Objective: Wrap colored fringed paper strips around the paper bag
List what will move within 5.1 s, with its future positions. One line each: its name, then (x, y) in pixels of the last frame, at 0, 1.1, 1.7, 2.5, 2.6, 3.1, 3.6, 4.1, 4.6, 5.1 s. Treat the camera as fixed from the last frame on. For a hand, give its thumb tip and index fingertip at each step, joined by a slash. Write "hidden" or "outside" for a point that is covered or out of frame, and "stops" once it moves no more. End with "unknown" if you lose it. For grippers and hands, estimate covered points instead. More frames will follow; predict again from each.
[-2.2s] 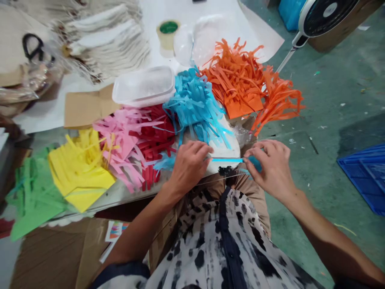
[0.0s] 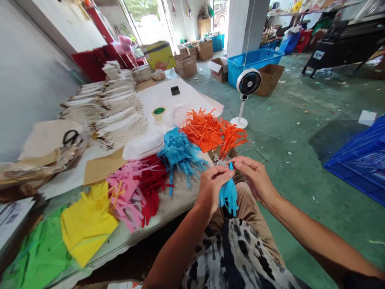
blue fringed paper tassel: (229, 191) (167, 198) (170, 192) (189, 169) (190, 169) (190, 176) (190, 178) (200, 177) (220, 156) (224, 134)
left hand: (234, 172)/(233, 174) (149, 173)/(149, 170) (150, 173)/(153, 172) (183, 170)/(184, 171) (184, 170)/(185, 171) (188, 172)/(182, 165) (191, 170)/(185, 170) (199, 176)/(202, 182) (208, 182)/(209, 184) (205, 189)/(211, 193)

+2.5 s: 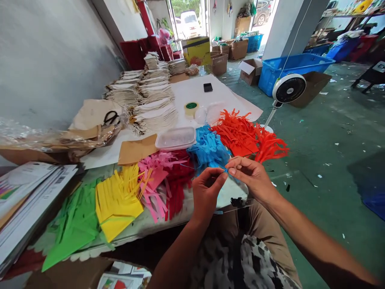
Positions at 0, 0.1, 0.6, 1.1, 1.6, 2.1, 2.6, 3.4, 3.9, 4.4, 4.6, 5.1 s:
blue fringed paper tassel: (225, 173) (226, 173) (224, 181) (224, 183) (234, 184) (259, 166) (266, 142) stops
blue fringed paper tassel: hidden hidden hidden hidden hidden hidden hidden (208, 155) (210, 155) (209, 149) (243, 129) (235, 172)
left hand: (227, 175)/(225, 176) (229, 175)/(227, 176) (231, 178)/(224, 168) (233, 176)/(226, 174) (240, 184)/(241, 192) (246, 193)/(245, 195) (242, 200)/(246, 205) (201, 174)/(202, 177) (198, 163)/(203, 158) (200, 158)/(202, 161) (197, 160)/(203, 160) (242, 177)/(233, 164)
right hand: (228, 171)/(226, 168) (229, 172)/(228, 170) (231, 173)/(230, 173) (234, 176)/(233, 175) (246, 173)/(247, 176) (283, 149)/(277, 152) (259, 159)/(252, 150) (212, 159)/(211, 160) (212, 157)/(214, 158) (220, 146)/(222, 145) (252, 124)/(257, 121) (252, 183)/(257, 182)

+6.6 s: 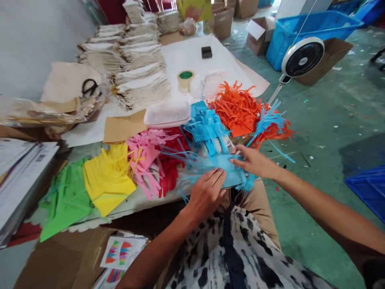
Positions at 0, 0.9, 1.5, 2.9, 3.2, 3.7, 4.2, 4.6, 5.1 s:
blue fringed paper tassel: (221, 170) (219, 172) (215, 173) (210, 173) (218, 171) (217, 174) stops
left hand: (226, 191)/(230, 174) (210, 180)/(209, 184) (203, 175)/(200, 177) (171, 185)/(179, 185) (223, 197)/(224, 176) (216, 192)/(217, 179) (215, 181)/(216, 174) (211, 183)/(215, 178) (203, 176)/(201, 178)
right hand: (233, 158)/(232, 153) (230, 171)/(235, 175) (225, 167)/(234, 169) (233, 184)/(223, 179) (233, 185)/(223, 181) (229, 183)/(223, 181) (228, 181)/(224, 178) (230, 178)/(226, 178) (226, 171)/(231, 170)

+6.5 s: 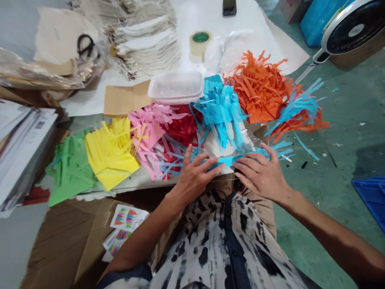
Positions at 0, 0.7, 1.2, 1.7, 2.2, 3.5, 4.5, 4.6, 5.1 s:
blue fringed paper tassel: (226, 161) (219, 162) (228, 160) (226, 158) (225, 160) (219, 161) (224, 159) (224, 159) (226, 172)
left hand: (208, 170)/(226, 167) (191, 167)/(198, 165) (224, 166)/(224, 164) (219, 164)/(219, 163) (217, 164)/(216, 163) (192, 167)/(199, 166) (217, 158)/(212, 159) (216, 158)/(214, 158) (221, 183)/(225, 172)
right hand: (241, 172)/(234, 168) (240, 169)/(232, 167) (236, 163)/(234, 160) (236, 161)/(236, 158) (237, 160)/(237, 159) (239, 164)/(234, 163) (235, 156)/(238, 157) (236, 157)/(236, 157) (234, 178)/(227, 179)

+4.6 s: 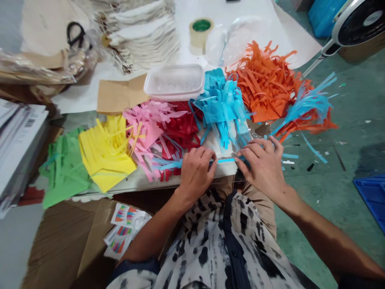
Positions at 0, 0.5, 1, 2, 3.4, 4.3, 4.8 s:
blue fringed paper tassel: (226, 161) (227, 174) (225, 180) (208, 181) (184, 179) (209, 199) (215, 190)
left hand: (217, 160)/(215, 160) (222, 187)/(226, 175) (219, 185)/(224, 182) (217, 172)/(212, 169) (175, 152)/(178, 152) (225, 179)/(217, 168) (232, 180)/(230, 176)
right hand: (238, 159)/(238, 158) (235, 182)/(228, 182) (235, 186)/(226, 187) (222, 154)/(220, 157) (185, 137)/(182, 139) (230, 166)/(233, 170) (246, 181)/(243, 188)

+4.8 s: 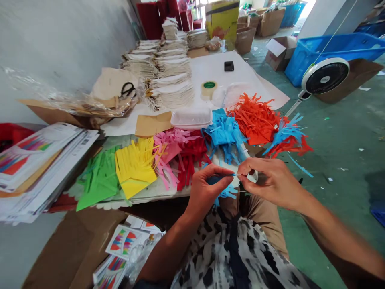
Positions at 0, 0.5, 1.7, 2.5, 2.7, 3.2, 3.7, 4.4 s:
blue fringed paper tassel: (223, 186) (224, 185) (242, 185) (261, 165) (295, 115) (281, 127) stops
left hand: (235, 177)/(233, 175) (241, 187)/(238, 180) (247, 185)/(247, 188) (258, 178)/(255, 186) (242, 180)/(243, 185) (183, 156)/(189, 152) (172, 150)/(178, 147) (179, 154)/(180, 153)
right hand: (244, 177)/(241, 180) (248, 184)/(244, 187) (255, 179)/(256, 183) (286, 142)/(277, 146) (332, 107)/(320, 103) (239, 155)/(232, 150) (185, 153)/(187, 158) (187, 151)/(188, 153)

